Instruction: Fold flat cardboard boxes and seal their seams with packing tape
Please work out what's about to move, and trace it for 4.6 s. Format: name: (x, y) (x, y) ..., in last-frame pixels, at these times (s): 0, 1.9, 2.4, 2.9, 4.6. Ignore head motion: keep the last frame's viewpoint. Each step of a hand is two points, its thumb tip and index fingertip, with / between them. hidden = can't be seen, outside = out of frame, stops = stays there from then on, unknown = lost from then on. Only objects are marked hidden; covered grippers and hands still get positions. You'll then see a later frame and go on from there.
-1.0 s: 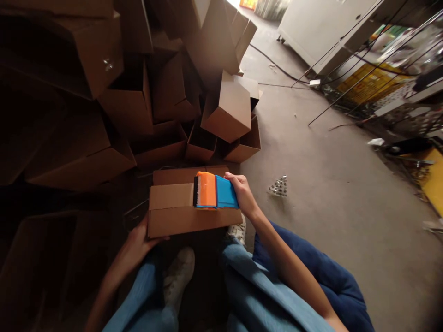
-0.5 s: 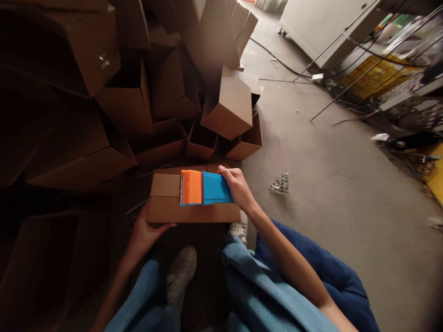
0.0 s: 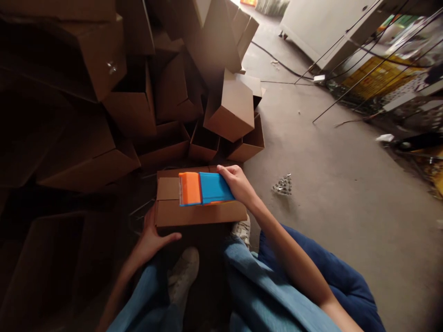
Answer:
blue and orange tape dispenser: (206, 188) (201, 198) (223, 194) stops
right hand: (216, 166)/(231, 178) (214, 179)/(228, 202) (236, 174)/(247, 198) (233, 171)/(250, 189) (237, 174)/(253, 191)

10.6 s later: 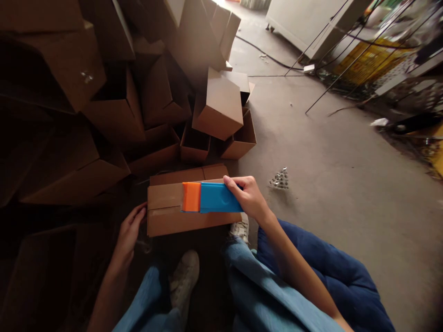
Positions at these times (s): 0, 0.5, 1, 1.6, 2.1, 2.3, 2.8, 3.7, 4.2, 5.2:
blue and orange tape dispenser: (210, 197) (210, 198) (211, 197) (210, 197) (211, 197) (210, 198) (210, 199) (205, 199) (215, 202) (303, 186)
right hand: (223, 176)/(242, 193) (223, 176)/(242, 192) (223, 176)/(241, 193) (223, 177)/(242, 194) (223, 177)/(241, 193) (222, 177)/(241, 193) (222, 178)/(240, 195) (216, 181)/(233, 198) (217, 183)/(233, 197) unknown

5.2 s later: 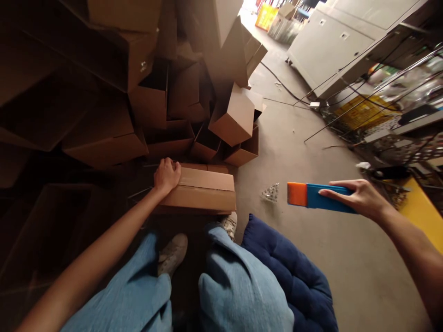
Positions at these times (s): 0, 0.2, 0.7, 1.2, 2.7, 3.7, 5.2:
brown cardboard box: (197, 191) (197, 191) (197, 190) (197, 190) (196, 192) (197, 200) (199, 203)
blue and orange tape dispenser: (292, 194) (303, 195) (283, 195) (270, 197) (237, 193) (290, 269) (295, 278)
left hand: (176, 163)/(174, 164) (176, 163)/(174, 164) (176, 162)/(174, 165) (176, 163)/(175, 166) (175, 165)/(173, 168) (175, 172)/(166, 166) (191, 185)/(174, 162)

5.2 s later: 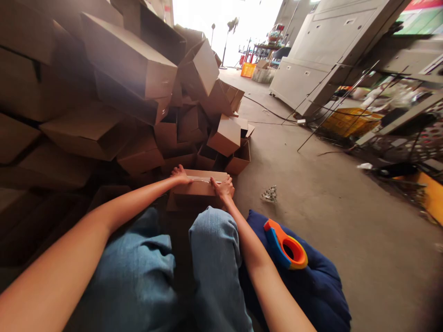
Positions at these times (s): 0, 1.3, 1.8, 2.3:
left hand: (196, 179)/(183, 166) (199, 183)/(187, 172) stops
right hand: (213, 176)/(228, 176) (199, 180)/(202, 167) unknown

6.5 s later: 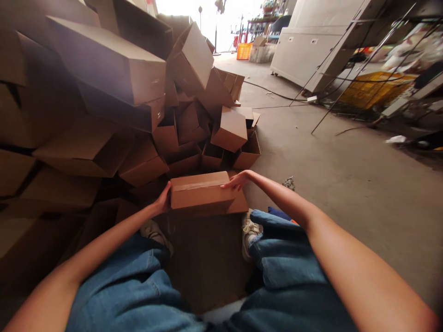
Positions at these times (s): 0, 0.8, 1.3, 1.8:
left hand: (170, 181)/(183, 192) (173, 187)/(174, 189) (174, 205)/(174, 204) (173, 206)/(175, 204)

